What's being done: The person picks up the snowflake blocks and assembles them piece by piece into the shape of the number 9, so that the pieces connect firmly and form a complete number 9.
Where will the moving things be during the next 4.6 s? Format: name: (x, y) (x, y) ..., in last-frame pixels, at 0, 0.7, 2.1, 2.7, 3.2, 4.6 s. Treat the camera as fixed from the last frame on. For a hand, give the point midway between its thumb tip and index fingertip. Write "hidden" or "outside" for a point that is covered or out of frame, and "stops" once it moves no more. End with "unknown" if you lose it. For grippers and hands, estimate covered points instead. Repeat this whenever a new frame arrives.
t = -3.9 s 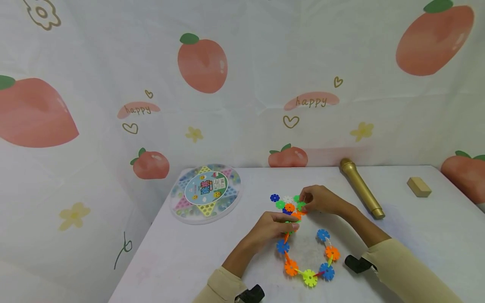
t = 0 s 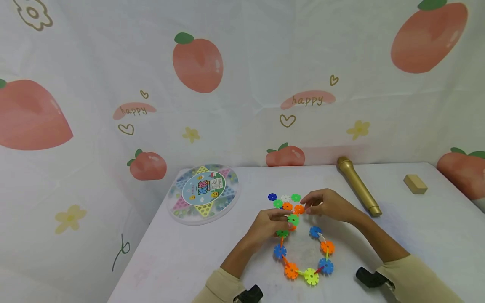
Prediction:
orange snowflake block: (299, 210) (298, 210) (303, 210) (301, 215) (299, 218) (296, 221)
right hand: (302, 209) (297, 208) (301, 213) (301, 217) (299, 221) (297, 225)

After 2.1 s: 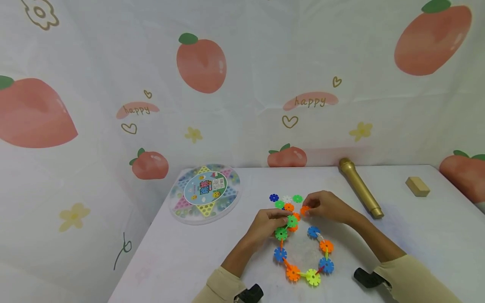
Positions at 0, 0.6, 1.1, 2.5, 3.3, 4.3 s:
orange snowflake block: (305, 210) (303, 215) (301, 219) (298, 222) (298, 221) (297, 216)
right hand: (303, 214) (303, 218) (301, 222) (299, 225) (304, 228) (307, 223)

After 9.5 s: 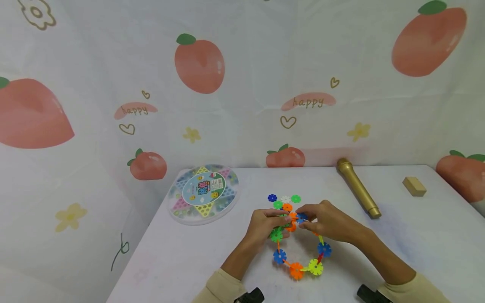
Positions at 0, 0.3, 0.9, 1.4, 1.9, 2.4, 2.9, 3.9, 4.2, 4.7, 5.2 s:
multicolored snowflake block assembly: (300, 245) (302, 246) (301, 242) (293, 241) (286, 239) (287, 241) (288, 242) stops
green snowflake block: (296, 199) (296, 199) (296, 199) (296, 199) (296, 199) (296, 199) (296, 199) (297, 199) (299, 202) (297, 208) (298, 210)
right hand: (296, 223) (297, 224) (300, 221) (298, 224) (297, 210) (298, 201) (296, 199) (296, 201) (298, 204) (297, 210) (298, 213)

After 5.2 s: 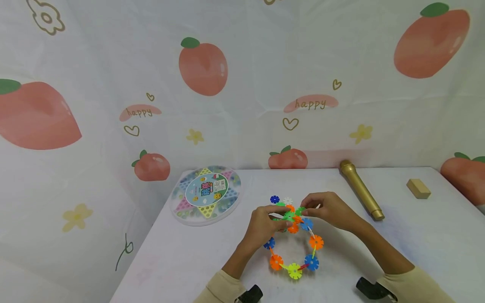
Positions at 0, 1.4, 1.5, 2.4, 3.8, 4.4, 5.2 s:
multicolored snowflake block assembly: (293, 245) (292, 248) (292, 248) (293, 249) (294, 256) stops
green snowflake block: (289, 216) (290, 220) (289, 220) (290, 221) (287, 230) stops
orange snowflake block: (298, 220) (299, 225) (299, 225) (300, 226) (296, 229) stops
green snowflake block: (299, 211) (297, 217) (297, 217) (297, 218) hidden hidden (294, 221)
right hand: (300, 214) (299, 220) (299, 220) (300, 222) (294, 222) (296, 216) (292, 220)

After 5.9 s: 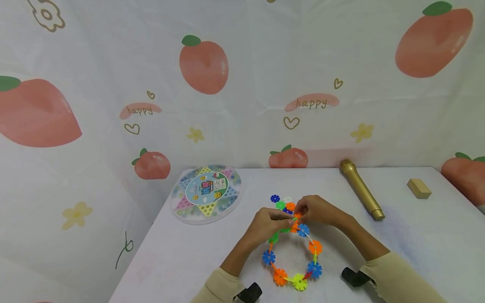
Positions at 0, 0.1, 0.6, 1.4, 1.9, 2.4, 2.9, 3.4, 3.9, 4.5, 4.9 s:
right hand: (295, 221) (296, 221) (303, 215) (302, 215) (301, 215) (299, 216) (297, 217) (297, 215) (297, 214) (296, 215) (298, 212)

